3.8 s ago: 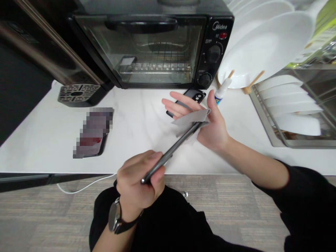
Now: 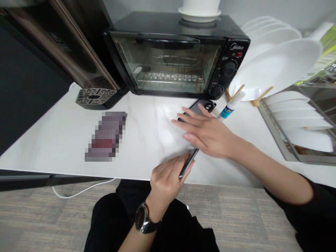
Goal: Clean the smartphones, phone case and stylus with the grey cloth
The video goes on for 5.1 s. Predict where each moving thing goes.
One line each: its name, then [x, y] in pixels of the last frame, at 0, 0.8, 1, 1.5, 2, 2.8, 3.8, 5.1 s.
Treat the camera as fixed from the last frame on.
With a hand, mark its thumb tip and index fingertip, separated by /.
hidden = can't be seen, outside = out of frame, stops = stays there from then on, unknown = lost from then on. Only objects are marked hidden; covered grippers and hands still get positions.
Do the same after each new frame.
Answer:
dark smartphone with white back label: [197, 149] [193, 153] [190, 157] [193, 151] [195, 149] [197, 139] [195, 146] [209, 123]
grey cleaning cloth: hidden hidden hidden [195, 140] [195, 138] [178, 180] [194, 137] [180, 150]
left hand: [190, 161]/[189, 161] [189, 162]/[188, 161] [186, 164]/[188, 161] [188, 161]/[188, 158] [189, 160]/[188, 158] [183, 164]/[182, 172] [187, 161]/[187, 159] [190, 155]/[189, 163]
right hand: [181, 139]/[172, 124] [179, 137]/[168, 122] [174, 144]/[163, 128] [191, 128]/[177, 113] [189, 127]/[179, 110] [173, 157]/[156, 142] [190, 131]/[178, 118] [186, 142]/[171, 131]

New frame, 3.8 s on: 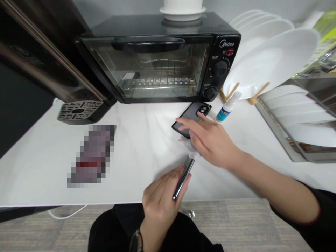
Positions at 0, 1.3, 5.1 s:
dark smartphone with white back label: [193, 158] [206, 131] hidden
grey cleaning cloth: [191, 148] [174, 171] [173, 165]
left hand: [186, 177]/[185, 174] [188, 173]/[188, 181] unknown
right hand: [186, 143]/[172, 129] [181, 160]/[162, 146] [163, 158]/[168, 153]

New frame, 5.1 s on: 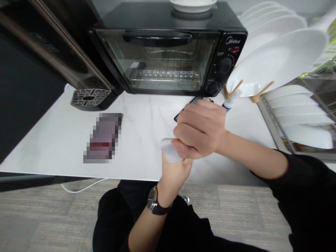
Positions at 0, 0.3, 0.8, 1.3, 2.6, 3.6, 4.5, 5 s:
dark smartphone with white back label: hidden [190, 143] [170, 163] [210, 130] [186, 158] [194, 155] [196, 154] [193, 155]
grey cleaning cloth: [171, 150] [193, 123] [181, 131] [181, 173] [201, 146] [212, 139] stops
right hand: [164, 143]/[168, 141] [206, 95]/[198, 117] [161, 139]/[171, 143] [182, 152]/[181, 152] [197, 159]/[193, 149] [217, 147]/[211, 135] [219, 143]/[214, 132] [221, 140]/[215, 132]

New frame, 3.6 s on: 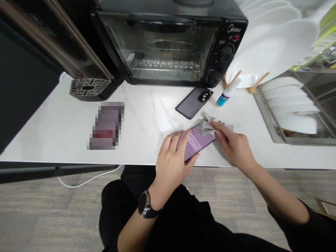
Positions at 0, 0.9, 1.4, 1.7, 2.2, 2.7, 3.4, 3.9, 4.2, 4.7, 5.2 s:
grey cleaning cloth: [212, 126] [212, 124] [213, 124] [220, 121] [215, 122] [214, 124] [213, 124] [213, 124] [213, 125] [187, 142] [184, 146]
left hand: [197, 153]/[191, 130] [202, 151]/[190, 130] [196, 156]/[183, 125] [186, 158]/[177, 132] [178, 165]/[176, 153] [177, 162]/[174, 152] [173, 163]/[174, 154] [204, 150]/[192, 121] [199, 152]/[188, 119] [183, 161]/[169, 131] [182, 159]/[169, 133]
right hand: [216, 133]/[211, 123] [219, 129]/[213, 120] [220, 126]/[214, 120] [229, 121]/[221, 117] [226, 122]/[218, 119] [224, 123]/[216, 120] [223, 124]/[215, 121] [222, 124]/[214, 121] [222, 124]/[213, 121] [184, 162]/[181, 140] [177, 184]/[176, 145]

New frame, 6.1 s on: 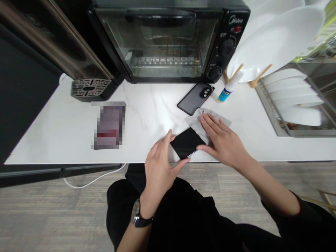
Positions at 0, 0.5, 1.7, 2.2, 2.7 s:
dark smartphone with white back label: [193, 139] [196, 137] [199, 136] [189, 132] [181, 131]
grey cleaning cloth: [207, 124] [189, 139] [198, 130] [201, 126] [199, 125]
left hand: [188, 158]/[172, 130] [188, 157]/[172, 131] [189, 156]/[188, 142] [167, 144]/[168, 142] [163, 133]/[165, 137]
right hand: [190, 156]/[192, 125] [187, 174]/[182, 137] [205, 137]/[191, 137] [201, 135]/[200, 129] [195, 126]/[203, 125]

